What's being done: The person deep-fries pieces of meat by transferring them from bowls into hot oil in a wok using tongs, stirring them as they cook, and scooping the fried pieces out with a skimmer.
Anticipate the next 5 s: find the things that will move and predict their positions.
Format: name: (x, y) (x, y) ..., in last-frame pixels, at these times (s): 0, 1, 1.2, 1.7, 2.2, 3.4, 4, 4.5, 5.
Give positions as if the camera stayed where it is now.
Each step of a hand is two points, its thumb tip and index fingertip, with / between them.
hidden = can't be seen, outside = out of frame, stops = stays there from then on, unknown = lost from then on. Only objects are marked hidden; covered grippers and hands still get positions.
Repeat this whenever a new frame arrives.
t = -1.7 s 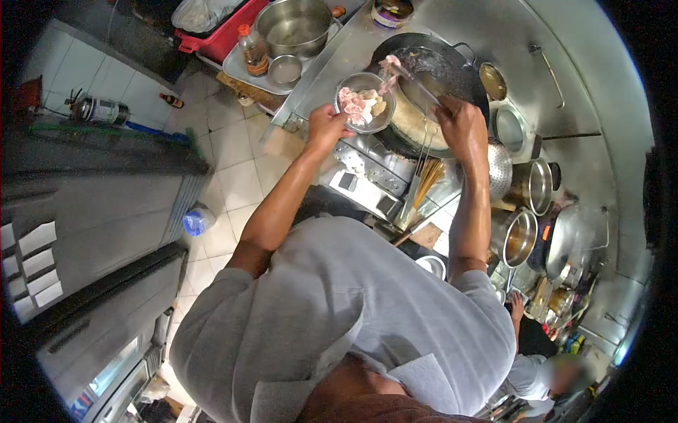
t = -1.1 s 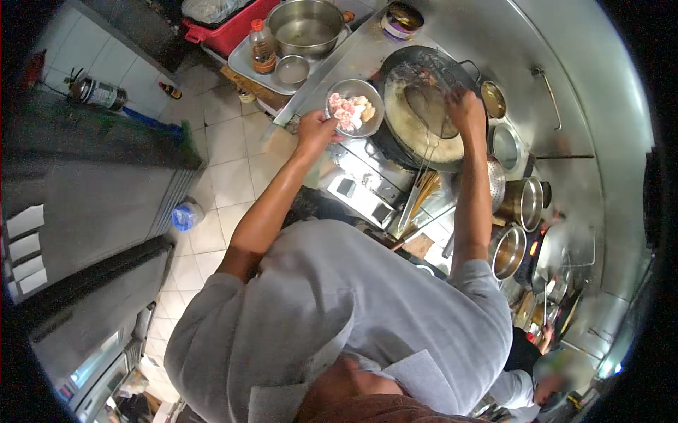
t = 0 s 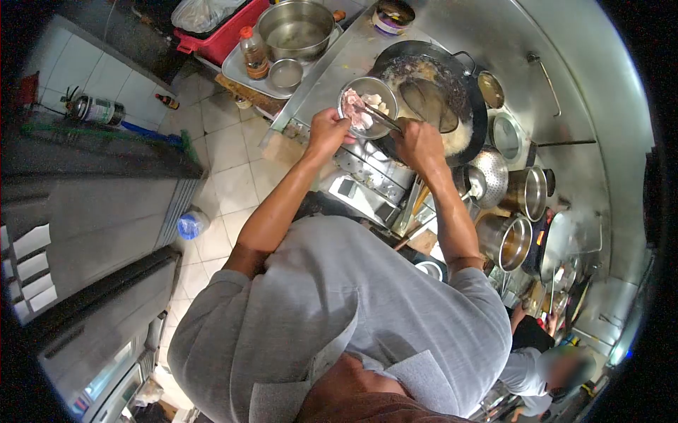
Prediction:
small steel bowl: (368, 107) (382, 73) (370, 81) (344, 101) (342, 106) (356, 104) (345, 102) (357, 94) (353, 98)
metal tongs: (381, 117) (468, 64) (466, 69) (475, 71) (480, 87) (401, 99) (430, 65) (394, 114) (428, 93)
long pink meat piece: (354, 105) (448, 53) (450, 69) (457, 70) (463, 87) hidden hidden hidden hidden
pale meat slice: hidden hidden (383, 87) (358, 106) (358, 112) (368, 111) (358, 106) (368, 99) (405, 74)
left hand: (350, 119)/(349, 123) (372, 78)/(375, 80) (353, 90)/(354, 94) (324, 114)/(323, 118) (322, 119)/(323, 122) (336, 117)/(333, 121) (327, 116)/(327, 119) (337, 113)/(334, 120) (335, 114)/(335, 116)
right hand: (395, 134)/(402, 130) (478, 75)/(487, 76) (475, 76)/(483, 79) (484, 75)/(489, 77) (489, 89)/(494, 88) (415, 116)/(419, 114) (435, 82)/(442, 79) (407, 133)/(415, 135) (439, 112)/(446, 111)

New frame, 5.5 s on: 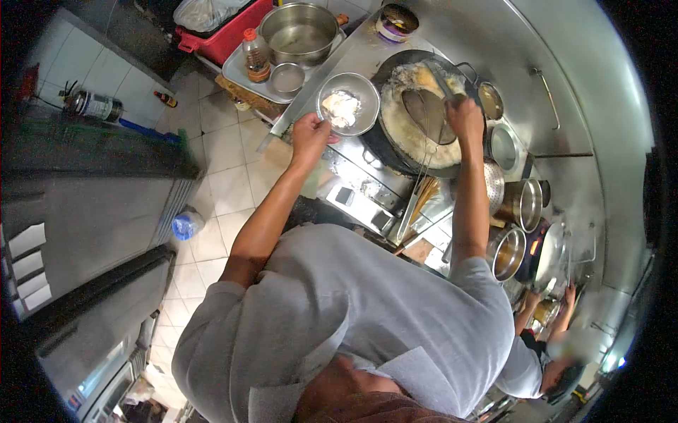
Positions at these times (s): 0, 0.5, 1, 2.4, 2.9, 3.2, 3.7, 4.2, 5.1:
small steel bowl: (347, 104) (357, 104) (372, 117) (362, 114) (349, 110) (351, 110) (289, 146) (332, 253) outside
metal tongs: (442, 84) (398, 128) (385, 119) (381, 137) (422, 103) (423, 80) (433, 148) (363, 269) (322, 403)
starch-coated meat piece: hidden (352, 114) (361, 126) (355, 120) (395, 80) (409, 65) hidden hidden hidden
left hand: (328, 122)/(327, 128) (336, 121)/(335, 128) (345, 128)/(340, 133) (342, 126)/(340, 130) (333, 124)/(331, 129) (330, 126)/(330, 130) (275, 163)/(272, 160) (306, 212)/(305, 203) (315, 398)/(317, 396)
right hand: (445, 100)/(454, 102) (410, 146)/(418, 143) (403, 134)/(408, 127) (395, 157)/(402, 155) (438, 122)/(438, 119) (432, 93)/(438, 92) (427, 174)/(436, 174) (346, 290)/(354, 285) (309, 410)/(312, 409)

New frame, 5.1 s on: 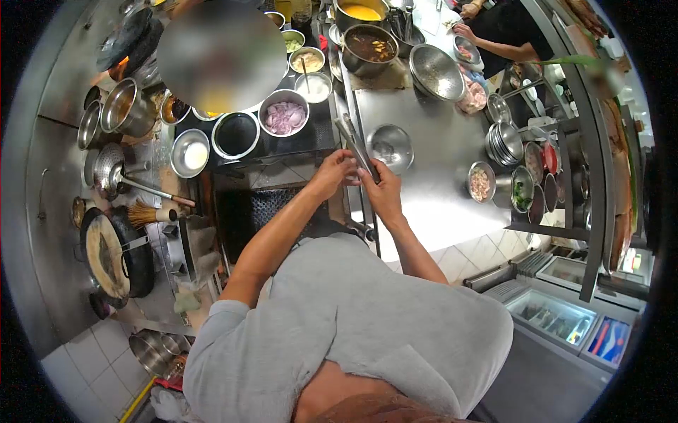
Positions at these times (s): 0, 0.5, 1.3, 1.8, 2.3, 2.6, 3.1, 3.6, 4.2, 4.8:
metal tongs: (356, 146) (236, 203) (170, 341) stops
left hand: (354, 160)/(355, 156) (242, 288)/(244, 289) (284, 322)/(288, 319) (230, 322)/(230, 322) (184, 300)/(179, 311) (188, 301)/(185, 310) (218, 315)/(223, 323) (279, 303)/(289, 307) (270, 298)/(276, 301) (272, 297)/(276, 300)
right hand: (361, 171)/(365, 161) (243, 220)/(240, 209) (170, 351)/(170, 349) (216, 280)/(223, 274) (139, 251)/(123, 245) (117, 251)/(122, 245) (103, 249)/(118, 239) (110, 247)/(119, 238) (121, 260)/(119, 254) (137, 284)/(133, 273)

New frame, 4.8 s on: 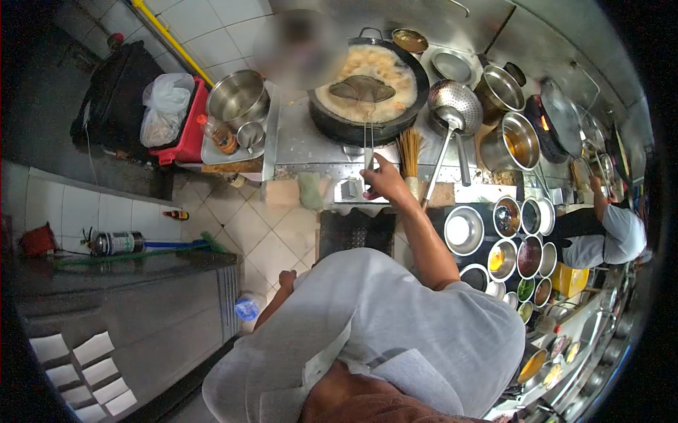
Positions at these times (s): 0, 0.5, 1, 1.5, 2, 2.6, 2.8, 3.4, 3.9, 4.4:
left hand: (298, 272)/(293, 273) (294, 273)/(292, 278) (284, 279)/(284, 282) (289, 280)/(288, 279) (295, 295)/(295, 294) (293, 280)/(293, 283) (292, 278)/(290, 282) (288, 274)/(286, 278) stops
right hand: (362, 171)/(370, 157) (389, 171)/(378, 178) (408, 231)/(404, 232) (423, 201)/(415, 200) (424, 199)/(414, 199) (420, 204)/(409, 203) (428, 199)/(417, 201) (429, 203)/(418, 203) stops

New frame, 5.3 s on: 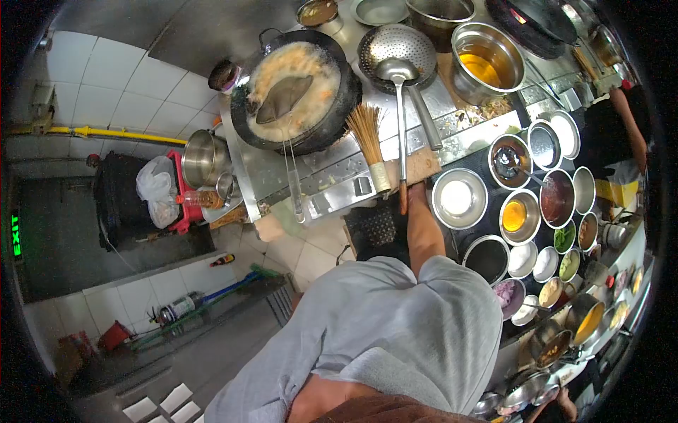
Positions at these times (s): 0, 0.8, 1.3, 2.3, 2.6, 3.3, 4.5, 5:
large perforated steel strainer: (396, 58) (396, 58) (396, 58) (384, 31) (371, 17) (259, 37) (203, 200) (203, 181)
long steel ladle with wooden grip: (396, 71) (394, 72) (404, 38) (398, 65) (418, 58) (376, 72) (367, 76) (367, 76)
left hand: (304, 295)/(306, 300) (312, 258)/(316, 266) (418, 142)/(424, 147) (395, 158)/(392, 160) (358, 153)/(354, 145) (279, 196)/(273, 187) (237, 283)/(235, 279) (239, 268)/(236, 264)
right hand: (416, 177)/(407, 180) (408, 197)/(398, 201) (411, 220)/(413, 215) (447, 230)/(455, 198) (448, 236)/(463, 208) (405, 185)/(413, 162) (290, 179)/(310, 179) (298, 164)/(316, 164)

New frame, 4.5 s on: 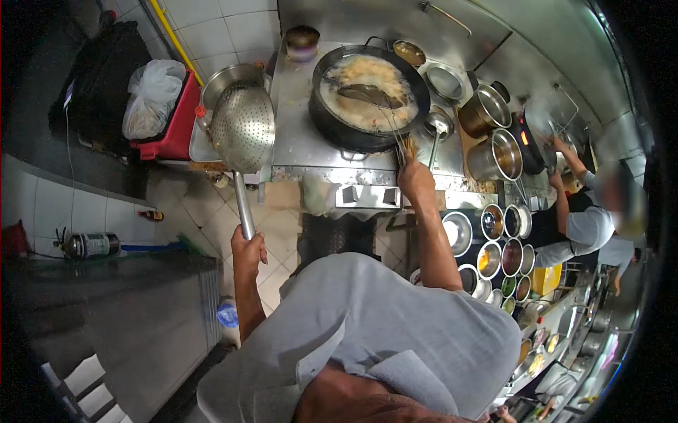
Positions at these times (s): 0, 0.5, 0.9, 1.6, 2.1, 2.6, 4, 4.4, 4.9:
wire mesh skimmer: (370, 96) (372, 91) (373, 100) (417, 65) (374, 75) (369, 76) (409, 46) (414, 74) (390, 92)
large perforated steel strainer: (243, 127) (266, 107) (289, 99) (277, 102) (261, 113) (283, 94) (350, 75) (328, 70) (301, 86)
left hand: (261, 234)/(256, 229) (284, 216)/(280, 210) (300, 203)/(296, 199) (297, 204)/(292, 199) (290, 212)/(286, 209) (305, 188)/(301, 185) (355, 141)/(356, 142) (333, 144)/(334, 145) (314, 166)/(316, 165)
right hand: (408, 157)/(408, 166) (421, 150)/(418, 158) (425, 170)/(424, 157) (464, 136)/(461, 131) (436, 130)/(436, 130) (425, 134)/(426, 135) (448, 147)/(445, 139) (459, 145)/(456, 138) (454, 149)/(452, 145)

